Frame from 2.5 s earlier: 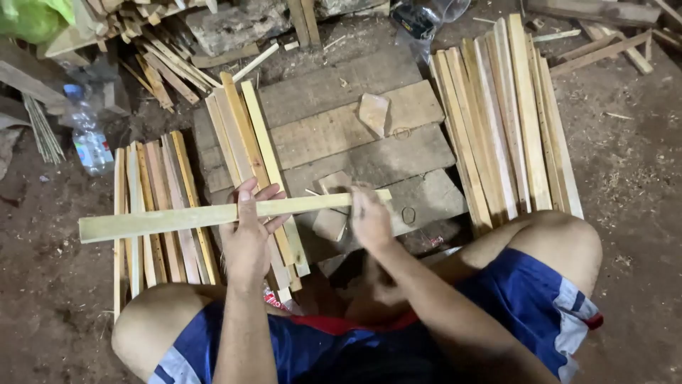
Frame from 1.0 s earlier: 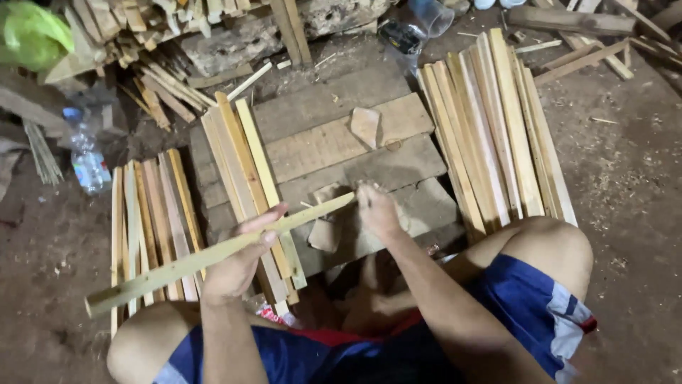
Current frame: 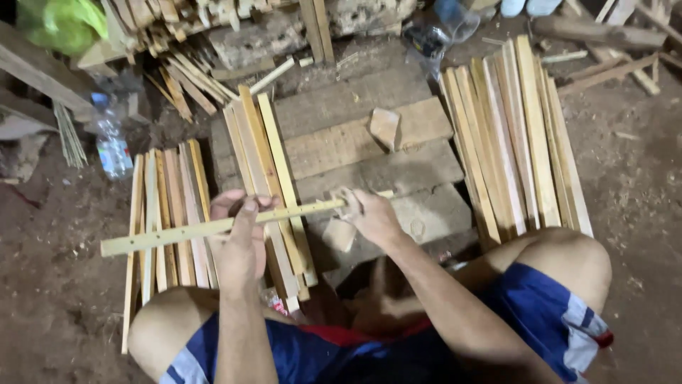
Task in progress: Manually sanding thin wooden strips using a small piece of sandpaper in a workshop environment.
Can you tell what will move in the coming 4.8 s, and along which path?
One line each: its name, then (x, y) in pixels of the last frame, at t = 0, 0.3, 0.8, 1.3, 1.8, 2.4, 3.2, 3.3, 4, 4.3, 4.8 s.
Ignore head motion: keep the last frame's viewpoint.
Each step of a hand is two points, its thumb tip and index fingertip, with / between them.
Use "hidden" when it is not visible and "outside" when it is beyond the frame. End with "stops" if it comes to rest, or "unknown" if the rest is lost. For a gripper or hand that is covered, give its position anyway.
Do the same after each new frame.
small folded sandpaper piece: (344, 202) (286, 207) (344, 195) (374, 199) (292, 213) (370, 197) (373, 197) (379, 196) (347, 204) (342, 206) (293, 218)
left hand: (250, 203)/(236, 191) (255, 199)/(244, 189) (241, 204)/(229, 196) (249, 208)/(215, 190) (258, 215)/(231, 199) (266, 218)/(251, 203) (262, 209)/(241, 196) (258, 212)/(233, 202) (221, 206)/(241, 224) (225, 207)/(242, 222) (227, 208)/(246, 226)
right hand: (345, 200)/(345, 203) (283, 216)/(275, 213) (341, 206)/(342, 197) (369, 196)/(373, 196) (290, 229)/(284, 215) (372, 200)/(365, 193) (369, 197)/(372, 191) (378, 193)/(374, 189) (352, 206)/(346, 196) (342, 213)/(338, 203) (294, 231)/(285, 218)

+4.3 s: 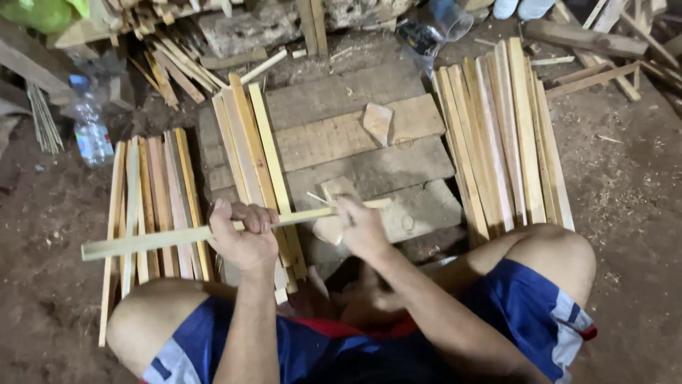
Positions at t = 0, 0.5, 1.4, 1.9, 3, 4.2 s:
pale yellow wooden strip: (256, 224) (255, 227) (259, 227) (255, 230) (244, 227) (310, 246)
small folded sandpaper piece: (339, 205) (291, 216) (337, 211) (365, 210) (327, 211) (362, 184)
left hand: (222, 203)/(239, 219) (224, 204)/(243, 223) (222, 207)/(234, 219) (205, 213)/(233, 224) (180, 224)/(229, 218) (310, 222)/(324, 233)
right hand: (339, 212)/(334, 201) (292, 229)/(283, 216) (335, 227)/(335, 211) (364, 214)/(361, 222) (327, 219)/(320, 205) (357, 192)/(355, 180)

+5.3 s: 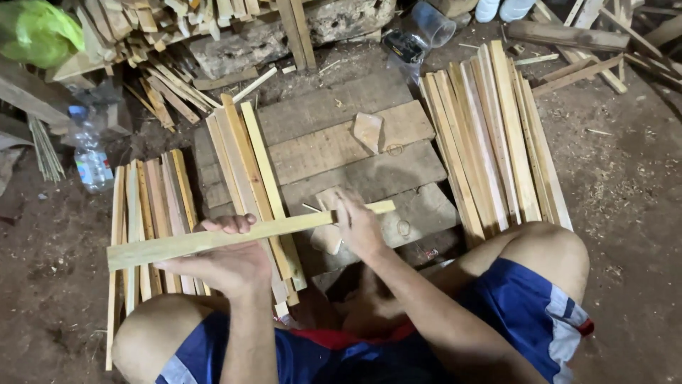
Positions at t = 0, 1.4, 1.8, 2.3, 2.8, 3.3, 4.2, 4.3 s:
pale yellow wooden strip: (269, 229) (252, 245) (248, 246) (242, 240) (242, 242) (244, 243) stops
small folded sandpaper piece: (337, 208) (348, 220) (355, 217) (355, 214) (340, 217) (362, 213) (310, 231) (340, 224)
left hand: (155, 271)/(215, 230) (183, 235)/(219, 255) (154, 239)/(189, 238) (154, 222)/(193, 228) (173, 227)/(209, 245) (157, 228)/(191, 245) (156, 246)/(196, 233) (157, 247)/(199, 238)
right hand: (339, 203)/(334, 190) (341, 218)/(342, 216) (350, 211)/(352, 210) (352, 210)/(356, 214) (336, 218)/(334, 212) (358, 209)/(360, 205) (311, 235)/(312, 242) (336, 222)/(341, 230)

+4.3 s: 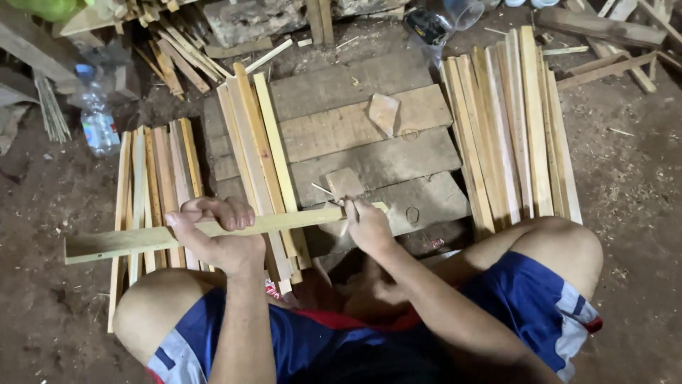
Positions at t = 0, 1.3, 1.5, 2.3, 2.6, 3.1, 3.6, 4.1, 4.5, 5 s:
pale yellow wooden strip: (252, 225) (252, 221) (255, 219) (240, 216) (238, 187) (299, 182) (313, 223) (285, 206) (276, 200) (273, 203)
small folded sandpaper piece: (347, 206) (294, 208) (357, 197) (330, 199) (358, 195) (399, 161) (354, 184) (364, 179) (344, 182) (365, 186)
left hand: (165, 219)/(207, 212) (191, 199)/(236, 222) (189, 202)/(230, 219) (181, 208)/(206, 198) (292, 184)/(309, 183) (307, 193)/(312, 179) (297, 219)/(326, 208) (271, 198)/(287, 192) (259, 189)/(274, 189) (262, 194)/(259, 191)
right hand: (344, 203)/(349, 212) (289, 217)/(284, 211) (352, 192)/(356, 198) (318, 210)/(325, 192) (358, 200)/(358, 206) (397, 162)/(393, 152) (356, 188)/(351, 174) (361, 181)/(357, 171) (334, 190)/(338, 171) (358, 187)/(354, 182)

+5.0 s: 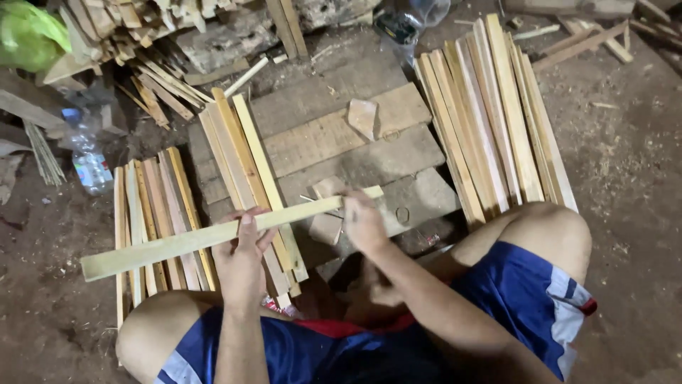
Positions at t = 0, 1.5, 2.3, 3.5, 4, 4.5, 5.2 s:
pale yellow wooden strip: (256, 223) (256, 230) (242, 233) (242, 239) (241, 230) (253, 188) (474, 118)
small folded sandpaper piece: (348, 197) (316, 215) (247, 229) (266, 224) (373, 199) (396, 201) (396, 201)
left hand: (243, 216)/(241, 213) (253, 216)/(239, 217) (168, 230)/(205, 197) (170, 226)/(209, 245) (268, 206)/(270, 208) (277, 184)/(268, 190) (488, 181)/(465, 186)
right hand: (341, 200)/(338, 195) (312, 224)/(309, 215) (247, 247)/(234, 232) (267, 234)/(254, 221) (371, 192)/(377, 201) (342, 227)/(341, 201) (492, 168)/(491, 164)

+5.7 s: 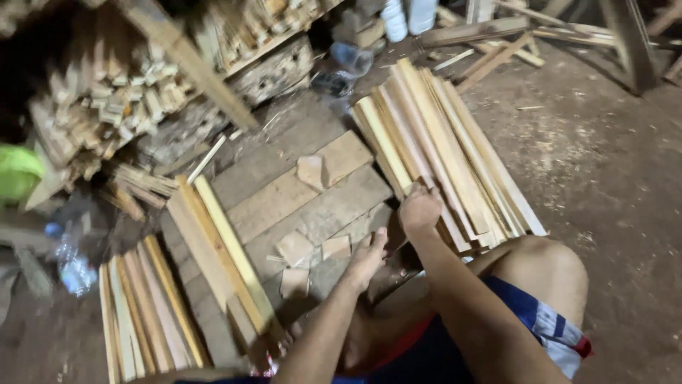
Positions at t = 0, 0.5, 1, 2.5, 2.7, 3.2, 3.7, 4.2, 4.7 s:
pale yellow wooden strip: (390, 156) (372, 182) stops
small folded sandpaper piece: (336, 247) (315, 255) (307, 254) (266, 276) (190, 301) (251, 278) (307, 263) (250, 296) (214, 308)
pinkish-brown wooden strip with holes: (222, 267) (222, 267) (218, 256) (195, 297) (181, 303) (179, 304) (190, 317) (191, 325) (190, 323)
left hand: (382, 227)/(377, 235) (239, 293)/(241, 294) (216, 304)/(202, 305) (116, 311)/(125, 310) (112, 318)/(117, 320) (107, 316)/(110, 315) (82, 336)/(118, 341) (89, 336)/(134, 347) (110, 331)/(135, 341)
right hand: (409, 191)/(415, 194) (310, 268)/(320, 241) (302, 258)/(309, 250) (266, 283)/(259, 268) (194, 313)/(183, 298) (253, 286)/(247, 274) (303, 259)/(311, 260) (245, 308)/(241, 301) (205, 322)/(210, 318)

